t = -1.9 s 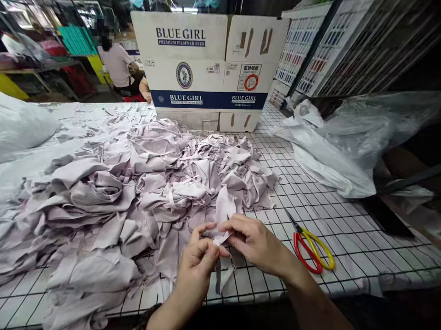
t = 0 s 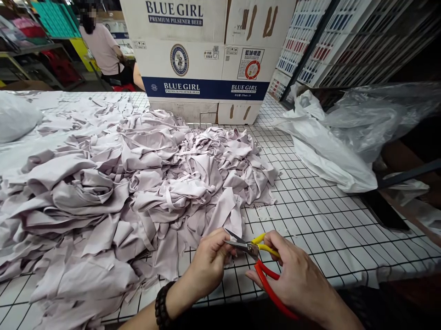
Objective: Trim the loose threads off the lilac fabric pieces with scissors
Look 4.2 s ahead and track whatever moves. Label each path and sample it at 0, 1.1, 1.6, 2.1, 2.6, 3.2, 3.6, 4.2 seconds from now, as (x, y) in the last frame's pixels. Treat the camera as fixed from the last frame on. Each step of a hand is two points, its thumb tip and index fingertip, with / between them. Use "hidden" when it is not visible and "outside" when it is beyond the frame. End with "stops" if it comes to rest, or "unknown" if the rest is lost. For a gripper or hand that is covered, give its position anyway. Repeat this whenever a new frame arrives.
red and yellow scissors: (262, 257) (261, 261) (261, 264) (261, 264) (287, 257) (289, 257) (266, 251) (276, 259)
lilac fabric piece with straps: (227, 220) (227, 221) (227, 222) (228, 222) (231, 224) (231, 236) (230, 233) (236, 225)
left hand: (232, 241)/(234, 259) (234, 241)/(233, 262) (232, 243)/(237, 263) (233, 244)/(239, 262) (254, 255)/(263, 265) (220, 241)/(213, 234) (221, 247)/(216, 254) (243, 252)/(246, 266)
right hand: (252, 268)/(266, 254) (251, 267)/(271, 262) (250, 266)/(273, 263) (251, 261)/(273, 262) (275, 245)/(270, 254) (265, 250)/(269, 253) (238, 245)/(253, 239) (235, 238)/(242, 234)

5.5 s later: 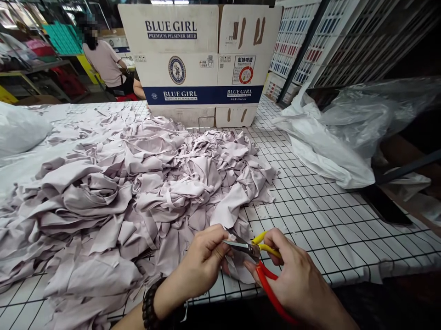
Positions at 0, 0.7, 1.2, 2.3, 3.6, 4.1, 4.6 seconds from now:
red and yellow scissors: (262, 257) (259, 261) (256, 262) (300, 230) (268, 256) (265, 257) (264, 258)
lilac fabric piece with straps: (230, 218) (229, 220) (228, 220) (237, 242) (234, 239) stops
left hand: (233, 240)/(230, 260) (233, 241)/(234, 260) (230, 243)/(235, 260) (248, 284)/(239, 245) (233, 235)/(232, 247) (230, 239)/(230, 253) (230, 239)/(230, 253)
right hand: (252, 262)/(268, 255) (250, 266)/(270, 261) (248, 262)/(269, 262) (296, 231)/(307, 234) (253, 262)/(268, 257) (251, 260)/(273, 259) (253, 257)/(275, 260)

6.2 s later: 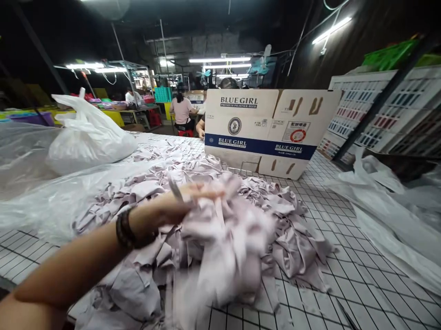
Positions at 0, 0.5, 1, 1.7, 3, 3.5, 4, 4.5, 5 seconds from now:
lilac fabric piece with straps: hidden hidden (207, 182) (252, 293) (259, 291) (311, 279) (271, 296) (270, 307) (263, 307)

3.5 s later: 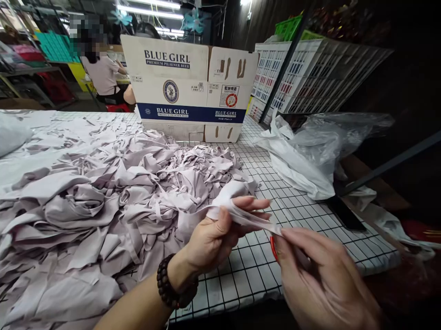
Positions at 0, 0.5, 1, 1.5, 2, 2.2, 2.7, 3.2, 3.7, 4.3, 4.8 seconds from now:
red and yellow scissors: (274, 246) (274, 246) (274, 246) (274, 246) (278, 243) (282, 249) (246, 259) (238, 260) stops
lilac fabric piece with straps: (231, 204) (213, 230) (212, 237) (211, 240) (225, 239) (223, 239) stops
left hand: (228, 204)/(247, 197) (221, 240)/(231, 241) (213, 245)/(226, 263) (213, 241)/(218, 264) (223, 244)/(229, 256) (218, 242)/(229, 249) (219, 244)/(216, 267) (220, 246)/(215, 268) (221, 246)/(222, 270) (221, 248)/(223, 270) (221, 249)/(226, 267)
right hand: (279, 234)/(282, 231) (230, 258)/(221, 254) (208, 241)/(200, 220) (207, 244)/(197, 227) (280, 247)/(285, 247) (285, 257)/(291, 256) (241, 273)/(253, 259) (234, 271)/(247, 262) (234, 271)/(248, 263) (235, 270)/(246, 263) (232, 270)/(247, 267)

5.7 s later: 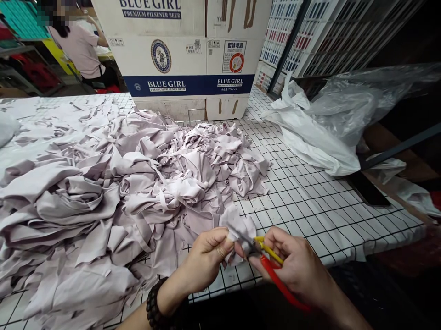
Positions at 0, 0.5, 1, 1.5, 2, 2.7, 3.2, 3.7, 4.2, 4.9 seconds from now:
red and yellow scissors: (265, 257) (280, 232) (267, 230) (251, 227) (243, 232) (245, 236) (257, 245) (254, 248) (254, 249) (258, 245)
lilac fabric piece with straps: (236, 229) (232, 234) (226, 248) (225, 254) (229, 246) (226, 262) stops
left hand: (238, 238)/(242, 260) (255, 288)/(255, 299) (176, 211)/(187, 200) (207, 213)/(201, 221) (229, 237)/(232, 253) (222, 230)/(226, 245) (223, 232)/(224, 250) (220, 236)/(222, 256) (223, 236)/(222, 258) (225, 234)/(228, 252)
right hand: (253, 255)/(279, 256) (263, 224)/(273, 230) unknown

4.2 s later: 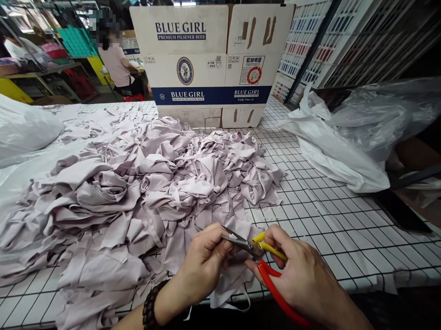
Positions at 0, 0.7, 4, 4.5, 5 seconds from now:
red and yellow scissors: (263, 257) (267, 253) (227, 253) (236, 260) (238, 271)
lilac fabric piece with straps: (234, 266) (236, 265) (193, 256) (204, 256) (208, 255)
left hand: (233, 238)/(231, 260) (236, 236)/(237, 255) outside/(137, 306) (192, 276)/(187, 268) (204, 285)/(210, 294)
right hand: (251, 260)/(274, 257) (255, 250)/(281, 251) (210, 264)/(228, 248) (219, 265)/(237, 256) (215, 269)/(229, 254)

